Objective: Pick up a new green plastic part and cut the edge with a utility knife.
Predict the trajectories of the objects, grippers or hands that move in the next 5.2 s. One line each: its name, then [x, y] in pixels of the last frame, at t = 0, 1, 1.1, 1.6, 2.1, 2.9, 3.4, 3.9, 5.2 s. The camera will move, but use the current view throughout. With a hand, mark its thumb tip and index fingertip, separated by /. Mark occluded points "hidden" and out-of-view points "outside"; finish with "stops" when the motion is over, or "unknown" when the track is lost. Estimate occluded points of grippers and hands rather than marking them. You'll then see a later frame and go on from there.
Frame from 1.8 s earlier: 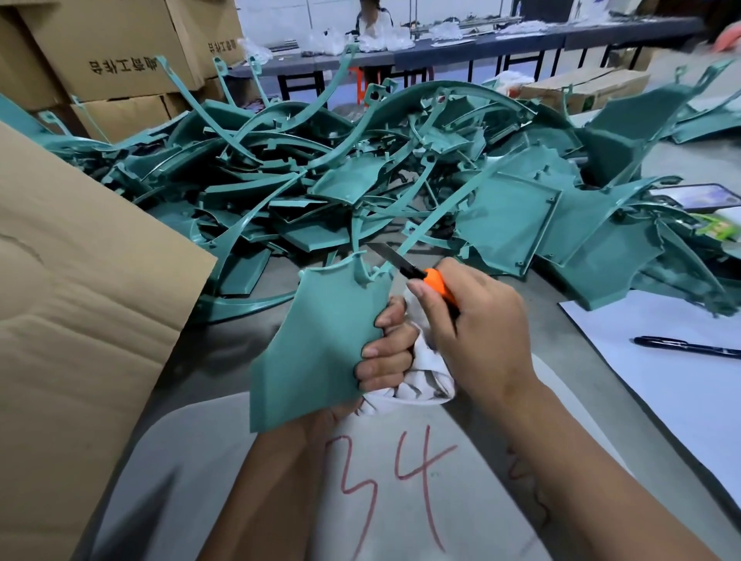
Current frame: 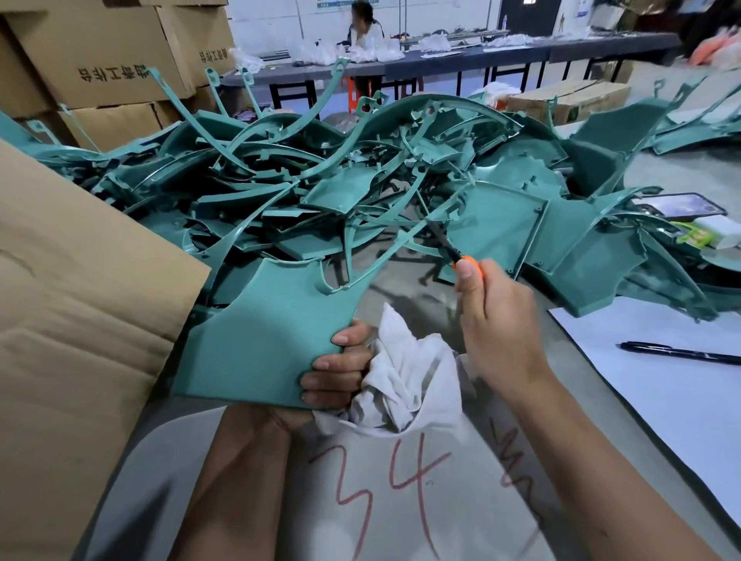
green plastic part: hidden [352, 341] [351, 328] [374, 282] [379, 315] [334, 304] [347, 316] [328, 316] [322, 323]
orange utility knife: hidden [464, 264] [469, 263] [452, 293] [433, 300] [435, 300] [424, 306] [442, 305] [412, 323]

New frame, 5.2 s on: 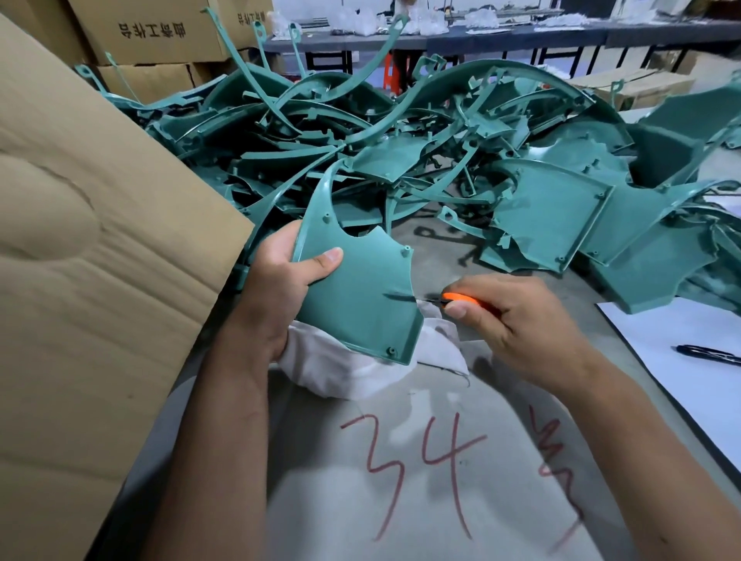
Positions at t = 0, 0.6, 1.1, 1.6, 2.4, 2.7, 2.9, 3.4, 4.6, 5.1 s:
green plastic part: [362, 291] [360, 294] [383, 254] [381, 251] [410, 262] [432, 225] [416, 199] [415, 211] [425, 226] [492, 266]
orange utility knife: [459, 300] [459, 296] [490, 278] [491, 279] [542, 262] [586, 256] [514, 258] [499, 276] [533, 261] [579, 264]
left hand: [336, 254]/[346, 234] [333, 253]/[348, 233] [343, 231]/[354, 213] [342, 228]/[356, 216] [376, 237]/[380, 215] [400, 246]/[392, 212] [390, 216]/[380, 189] [384, 215]/[361, 205] [390, 230]/[396, 222] [460, 267]/[450, 230]
right hand: [446, 296]/[448, 311] [445, 289]/[446, 311] [505, 253]/[495, 307] [504, 251]/[515, 308] [531, 255]/[512, 291] [553, 219]/[540, 258] [511, 242]/[497, 273] [475, 266]/[493, 300] [511, 246]/[527, 288] [618, 202]/[537, 248]

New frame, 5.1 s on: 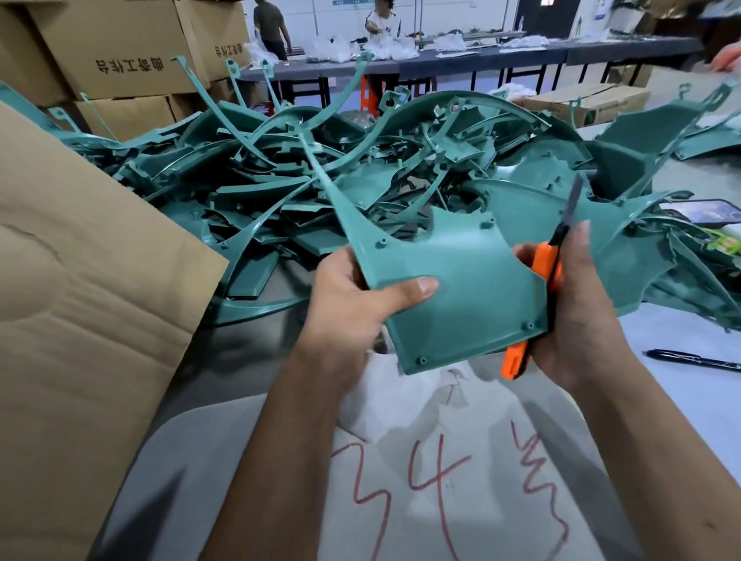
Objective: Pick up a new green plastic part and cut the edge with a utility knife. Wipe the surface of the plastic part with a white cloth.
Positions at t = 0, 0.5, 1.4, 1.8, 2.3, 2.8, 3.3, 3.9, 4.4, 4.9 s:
green plastic part: [461, 289] [452, 226] [430, 261] [393, 273] [348, 315] [359, 282] [339, 295] [321, 314] [291, 267] [298, 249]
orange utility knife: [542, 283] [518, 286] [513, 261] [511, 264] [536, 259] [449, 283] [511, 263] [551, 252] [555, 344] [552, 330]
white cloth: [394, 393] [394, 393] [394, 393] [394, 393] [394, 393] [394, 393] [394, 393] [394, 393] [394, 393] [443, 278]
left hand: [431, 292]/[418, 258] [433, 262]/[439, 238] [408, 276]/[399, 313] [369, 284]/[374, 259] [344, 326]/[357, 310] [322, 305]/[330, 302] [300, 316]/[315, 299] [294, 316]/[308, 301] [262, 296]/[263, 274] [296, 274]/[280, 252]
right hand: [569, 225]/[503, 269] [463, 267]/[483, 285] [489, 257]/[495, 287] [490, 258]/[491, 286] [519, 254]/[533, 291] [437, 285]/[446, 304] [500, 263]/[509, 290] [541, 253]/[544, 279] [414, 308]/[429, 301] [447, 306]/[446, 293]

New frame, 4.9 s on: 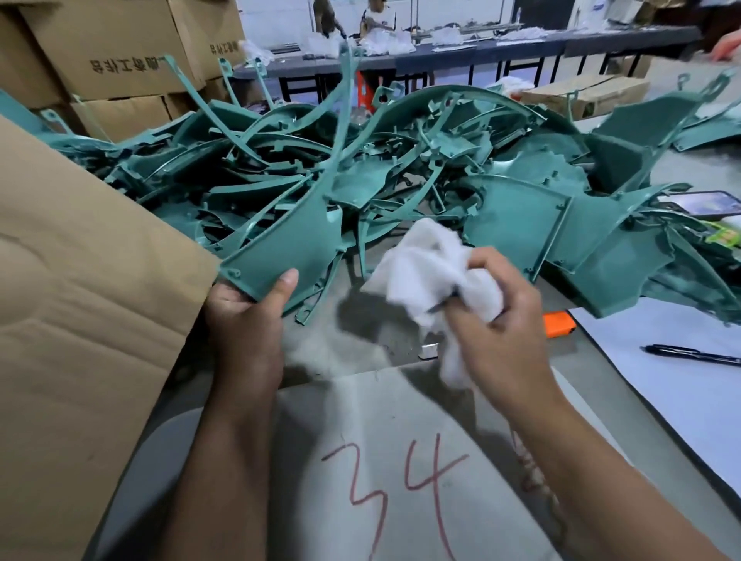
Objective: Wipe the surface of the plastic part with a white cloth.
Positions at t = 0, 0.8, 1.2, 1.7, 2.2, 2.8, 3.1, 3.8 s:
green plastic part: [292, 249] [433, 259] [406, 255] [369, 254] [373, 269] [382, 328] [367, 273] [373, 350]
white cloth: [434, 278] [454, 352] [453, 349] [450, 321] [433, 353] [534, 278] [431, 318] [581, 263]
left hand: [290, 274]/[273, 252] [388, 293]/[415, 265] [363, 272]/[364, 269] [376, 284]/[357, 265] [405, 294]/[394, 282] [376, 344]/[379, 319] [381, 291]/[380, 277] [371, 385]/[370, 337]
right hand: [442, 305]/[441, 291] [437, 283]/[419, 281] [438, 288]/[457, 321] [499, 251]/[435, 265] [419, 300]/[416, 302] [557, 232]/[554, 241] [434, 276]/[419, 285] [622, 217]/[623, 228]

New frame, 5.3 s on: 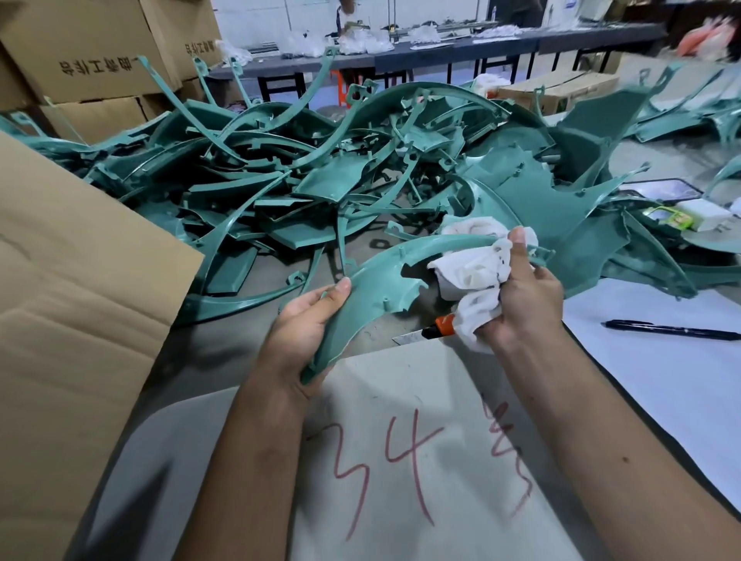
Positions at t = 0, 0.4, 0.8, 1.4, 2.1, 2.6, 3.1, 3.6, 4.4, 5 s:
green plastic part: [365, 301] [331, 307] [289, 324] [335, 316] [331, 312] [378, 302] [356, 287] [360, 299] [372, 294] [351, 289]
white cloth: [475, 272] [483, 261] [456, 298] [486, 280] [470, 285] [430, 333] [429, 326] [413, 329] [435, 293] [423, 292]
left hand: [348, 285]/[358, 297] [318, 287]/[329, 287] [282, 299]/[301, 296] [318, 293]/[326, 287] [319, 283]/[307, 268] [354, 284]/[349, 275] [332, 268]/[330, 261] [332, 269]/[316, 263] [356, 283]/[357, 275] [329, 268]/[330, 262]
right hand: [515, 227]/[502, 271] [527, 210]/[494, 226] [448, 256]/[459, 267] [559, 241]/[530, 253] [497, 230]/[475, 250] [430, 250]/[393, 254] [440, 248]/[428, 300] [417, 244]/[405, 286] [414, 260]/[419, 295] [400, 275]/[404, 295]

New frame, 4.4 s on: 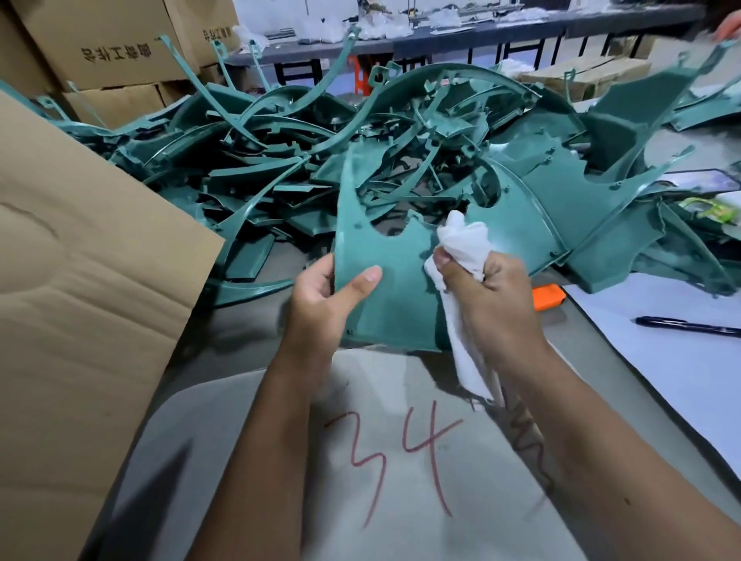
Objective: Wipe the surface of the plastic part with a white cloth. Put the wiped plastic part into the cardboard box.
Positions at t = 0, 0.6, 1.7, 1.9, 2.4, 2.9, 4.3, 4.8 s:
green plastic part: [394, 283] [372, 277] [329, 244] [351, 259] [365, 242] [385, 226] [315, 217] outside
white cloth: [461, 283] [443, 284] [445, 301] [439, 265] [444, 298] [411, 306] [410, 379] [410, 379]
left hand: [377, 272]/[377, 263] [349, 256]/[351, 249] [288, 230]/[280, 221] [314, 242]/[305, 235] [315, 232]/[313, 219] [336, 240]/[352, 231] [233, 178]/[255, 239] unknown
right hand: [438, 249]/[442, 286] [422, 264]/[426, 285] [460, 243]/[454, 264] [448, 237]/[420, 260] [469, 251]/[445, 274] [387, 290]/[384, 290] [426, 240]/[438, 266] [265, 12]/[232, 10]

